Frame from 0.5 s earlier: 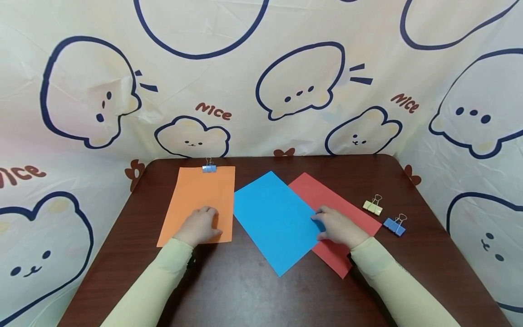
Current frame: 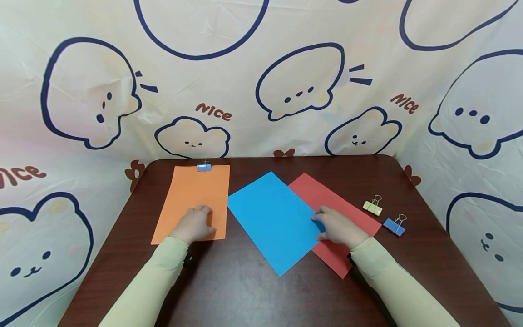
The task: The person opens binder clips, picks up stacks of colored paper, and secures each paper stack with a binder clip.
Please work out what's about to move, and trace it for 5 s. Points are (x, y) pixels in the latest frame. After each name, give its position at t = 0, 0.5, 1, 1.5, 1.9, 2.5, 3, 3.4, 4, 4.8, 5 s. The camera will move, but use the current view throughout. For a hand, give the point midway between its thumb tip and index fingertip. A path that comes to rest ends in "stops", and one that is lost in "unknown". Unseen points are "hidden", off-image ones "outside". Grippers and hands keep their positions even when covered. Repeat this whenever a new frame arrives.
orange paper stack with blue binder clip: (195, 200) (188, 198) (183, 197) (178, 196) (175, 195) (172, 194) (170, 194) stops
left hand: (208, 220) (201, 217) (195, 215) (190, 214) (186, 214) (183, 213) stops

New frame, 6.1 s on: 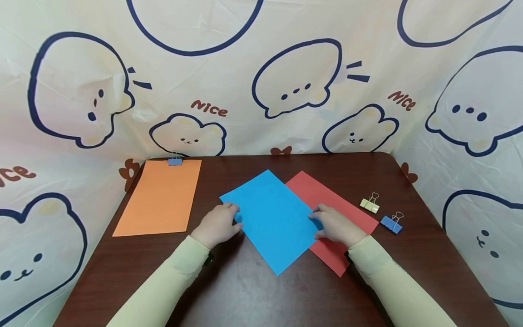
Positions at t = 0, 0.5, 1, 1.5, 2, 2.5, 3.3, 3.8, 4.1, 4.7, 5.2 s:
left hand: (235, 219) (248, 234) (249, 236) (249, 237) (249, 239) (251, 238) (251, 239) (251, 235) (246, 232) (233, 218) (227, 212)
right hand: (306, 226) (306, 226) (306, 226) (307, 226) (307, 223) (306, 222) (307, 223) (312, 216) (321, 209) (333, 205) (334, 206)

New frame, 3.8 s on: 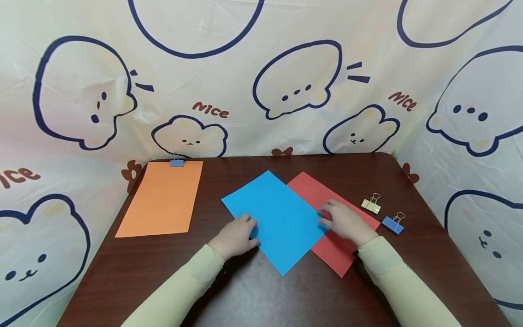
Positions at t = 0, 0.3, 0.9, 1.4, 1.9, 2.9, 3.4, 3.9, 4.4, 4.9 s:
left hand: (252, 235) (247, 233) (235, 219) (228, 213) stops
right hand: (313, 216) (322, 210) (334, 206) (335, 206) (342, 202) (368, 190) (367, 196) (367, 197) stops

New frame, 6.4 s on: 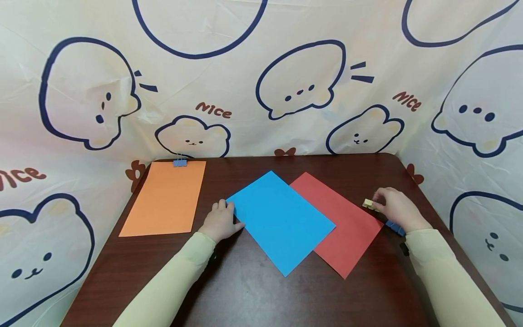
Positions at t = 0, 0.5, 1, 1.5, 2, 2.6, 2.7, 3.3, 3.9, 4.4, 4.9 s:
left hand: (233, 215) (232, 215) (229, 208) (227, 203) (228, 204) (227, 202) (227, 202) (227, 203) (227, 201) (227, 198) (227, 196)
right hand: (368, 205) (367, 201) (367, 202) (366, 203) (366, 203) (365, 203) (365, 203) (365, 199) (364, 193) stops

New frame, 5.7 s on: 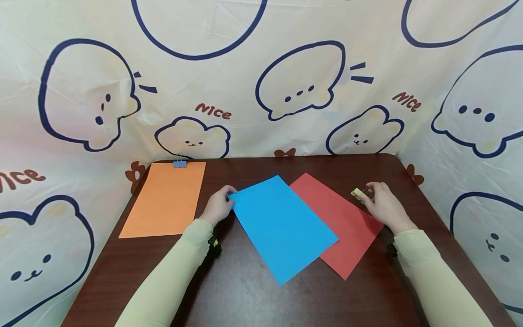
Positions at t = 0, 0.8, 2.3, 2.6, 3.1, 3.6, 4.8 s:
blue paper stack: (282, 224) (286, 231) (290, 238) stops
yellow binder clip: (360, 194) (350, 190) (317, 191) (311, 192) (303, 194) (294, 195) (290, 188)
left hand: (231, 196) (238, 197) (248, 196) (250, 196) (253, 195) stops
right hand: (359, 192) (350, 187) (315, 189) (308, 190) (299, 192) (291, 193) (286, 184)

